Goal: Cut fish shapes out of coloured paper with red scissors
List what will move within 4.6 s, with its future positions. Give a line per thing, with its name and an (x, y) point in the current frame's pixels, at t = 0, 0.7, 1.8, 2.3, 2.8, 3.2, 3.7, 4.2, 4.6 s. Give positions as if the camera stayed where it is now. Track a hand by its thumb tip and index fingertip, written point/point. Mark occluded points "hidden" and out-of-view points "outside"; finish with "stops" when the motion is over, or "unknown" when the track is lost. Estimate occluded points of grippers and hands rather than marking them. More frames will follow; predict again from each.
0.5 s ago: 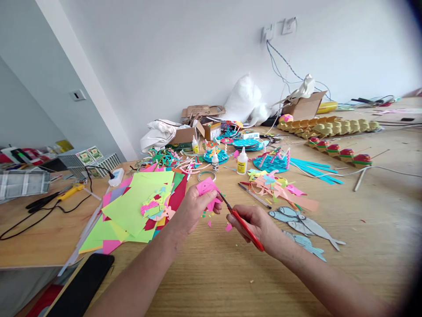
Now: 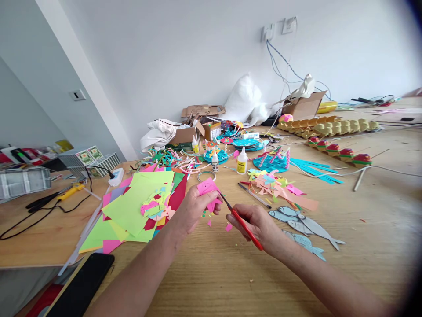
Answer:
red-handled scissors: (239, 218) (240, 218) (244, 220) (244, 219) (244, 219) (244, 220) (245, 220) (246, 216) (243, 205)
pink paper piece: (208, 190) (213, 197) (223, 202) (223, 203) (225, 204) (228, 206) (228, 206) (221, 204) (225, 224)
left hand: (222, 192)/(220, 198) (221, 189)/(215, 191) (227, 195)/(224, 201) (226, 192)/(220, 195) (229, 195)/(222, 198) (231, 198)/(224, 201) (231, 196)/(226, 200) (225, 197)/(219, 196) (232, 219)/(233, 200)
right hand: (223, 215)/(234, 230) (225, 213)/(237, 229) (230, 209)/(236, 231) (232, 211)/(239, 236) (231, 210)/(233, 230) (231, 210)/(233, 231) (232, 211)/(235, 230) (234, 206)/(239, 226) (229, 221)/(235, 211)

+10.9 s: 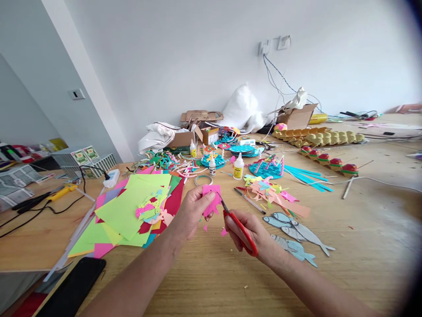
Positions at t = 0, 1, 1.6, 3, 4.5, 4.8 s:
pink paper piece: (212, 197) (212, 201) (214, 204) stops
left hand: (218, 192)/(217, 198) (219, 193)/(217, 202) (222, 197)/(219, 206) stops

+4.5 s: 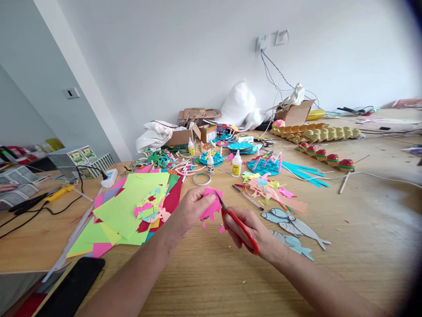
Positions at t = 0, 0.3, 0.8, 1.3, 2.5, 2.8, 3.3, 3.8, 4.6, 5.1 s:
red-handled scissors: (235, 220) (234, 220) (232, 221) (231, 226) (250, 197) (249, 198) (239, 210) (230, 223) stops
pink paper piece: (212, 203) (211, 204) (210, 207) (208, 209) (220, 202) (218, 199) (207, 190) (201, 188) stops
left hand: (218, 195)/(216, 204) (218, 195)/(217, 204) (220, 197)/(217, 208) (220, 200)/(215, 211) (231, 204)/(225, 215) (225, 202)/(223, 209) (217, 194)/(214, 203) (212, 187)/(213, 194) stops
right hand: (221, 214)/(232, 232) (221, 215)/(230, 232) (218, 217)/(228, 232) (217, 218)/(223, 235) (232, 201)/(238, 198) (230, 204)/(236, 201) (226, 205)/(231, 221) (215, 217)/(224, 232) stops

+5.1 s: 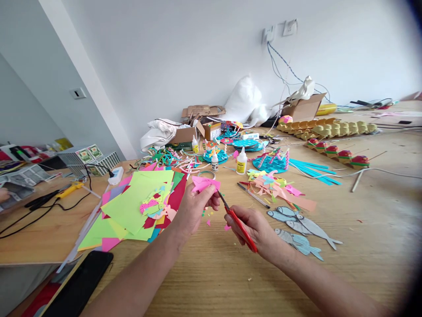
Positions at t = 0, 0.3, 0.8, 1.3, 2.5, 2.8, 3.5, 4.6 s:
pink paper piece: (206, 184) (208, 187) (213, 192) (214, 201) (216, 203) (216, 204) (219, 204) (209, 208)
left hand: (218, 187)/(218, 192) (210, 180)/(208, 182) (218, 190)/(214, 185) (223, 194)/(219, 196) (226, 193)/(220, 199) (226, 193)/(222, 199) (228, 192)/(223, 198) (220, 195)/(216, 202)
right hand: (222, 214)/(232, 231) (223, 214)/(235, 229) (225, 210)/(238, 225) (225, 211)/(236, 228) (229, 211)/(237, 232) (228, 210)/(236, 232) (229, 209)/(234, 230) (223, 215)/(231, 229)

